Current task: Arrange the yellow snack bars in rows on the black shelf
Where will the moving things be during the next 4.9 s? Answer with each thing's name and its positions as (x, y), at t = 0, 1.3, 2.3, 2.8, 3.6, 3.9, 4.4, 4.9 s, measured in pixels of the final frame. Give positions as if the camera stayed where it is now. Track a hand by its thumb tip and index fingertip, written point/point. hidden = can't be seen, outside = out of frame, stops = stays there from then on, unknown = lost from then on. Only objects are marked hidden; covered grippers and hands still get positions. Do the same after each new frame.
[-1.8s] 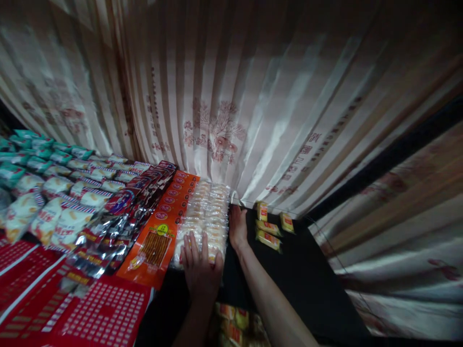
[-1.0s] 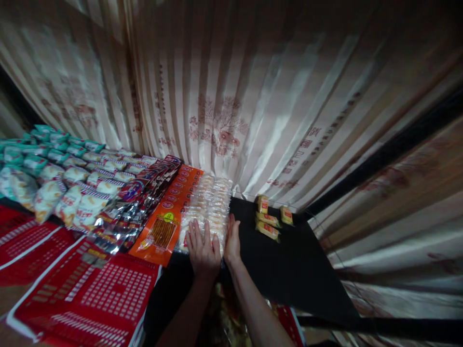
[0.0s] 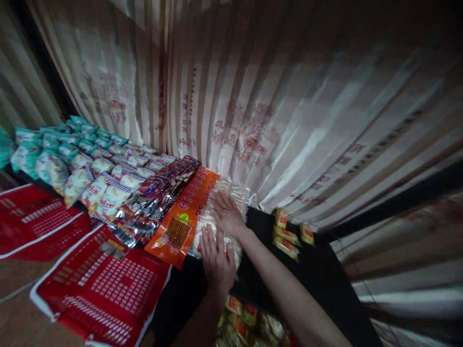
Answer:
left hand: (226, 246)/(220, 229) (227, 246)/(222, 229) (227, 249)/(222, 231) (228, 272)/(228, 258) (224, 263)/(222, 255) (220, 258)/(209, 241) (218, 254)/(210, 241) (212, 234)/(198, 222)
right hand: (212, 211)/(210, 200) (215, 195)/(218, 187) (255, 256)/(253, 239) (247, 277)/(243, 259) (237, 267)/(238, 252) (237, 266)/(238, 252) (235, 265)/(238, 252) (234, 263)/(240, 251)

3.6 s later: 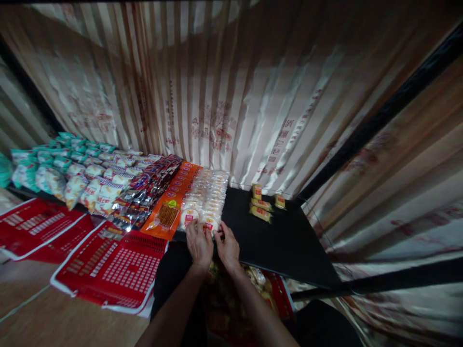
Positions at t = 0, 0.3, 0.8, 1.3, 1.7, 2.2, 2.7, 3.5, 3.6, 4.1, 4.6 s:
left hand: (205, 229)/(204, 224) (203, 227)/(193, 216) (201, 224)/(195, 216) (196, 211)/(184, 204) (199, 209)/(187, 202) (199, 209)/(188, 202) (199, 210)/(189, 201) (203, 213)/(195, 202) stops
right hand: (218, 231)/(220, 222) (217, 230)/(220, 222) (215, 230)/(219, 222) (214, 228)/(221, 221) (214, 228)/(220, 222) (214, 229)/(222, 220) (208, 211)/(208, 199) (186, 195)/(189, 196) (186, 194)/(189, 196) (191, 189)/(194, 187) (191, 184)/(195, 181)

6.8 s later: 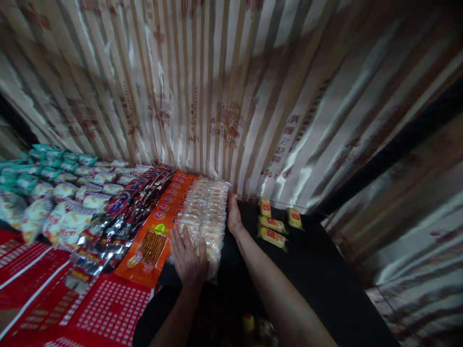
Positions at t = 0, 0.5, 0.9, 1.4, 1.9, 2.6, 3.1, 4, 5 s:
yellow snack bar with red label: hidden hidden hidden hidden hidden outside outside (276, 307) (240, 201)
left hand: (199, 240)/(186, 226) (201, 246)/(190, 229) (229, 337)/(236, 317) outside/(228, 342) outside/(229, 343) outside/(234, 319) outside/(255, 330) (266, 293)/(256, 275) (246, 220)/(242, 210)

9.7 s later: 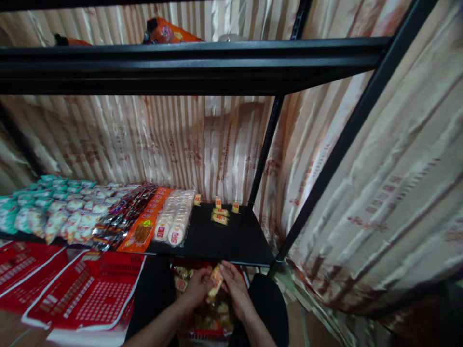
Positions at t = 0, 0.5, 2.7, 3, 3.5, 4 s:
yellow snack bar with red label: (215, 281) (205, 242) (203, 199) stops
left hand: (219, 279)/(215, 278) (205, 244)/(202, 245) (204, 204)/(208, 204) (205, 208)/(208, 208) unknown
right hand: (222, 267)/(220, 266) (206, 245)/(206, 244) unknown

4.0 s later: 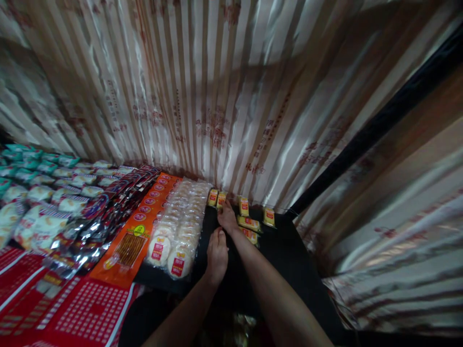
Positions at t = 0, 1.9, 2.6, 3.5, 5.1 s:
yellow snack bar with red label: hidden hidden outside (232, 277) (233, 209)
left hand: (219, 232)/(222, 227) outside/(206, 333) outside/(224, 343) (232, 296)/(225, 281) unknown
right hand: (220, 211)/(218, 201) outside/(209, 344) outside/(239, 321) (240, 276)/(242, 249) (233, 214)/(234, 211)

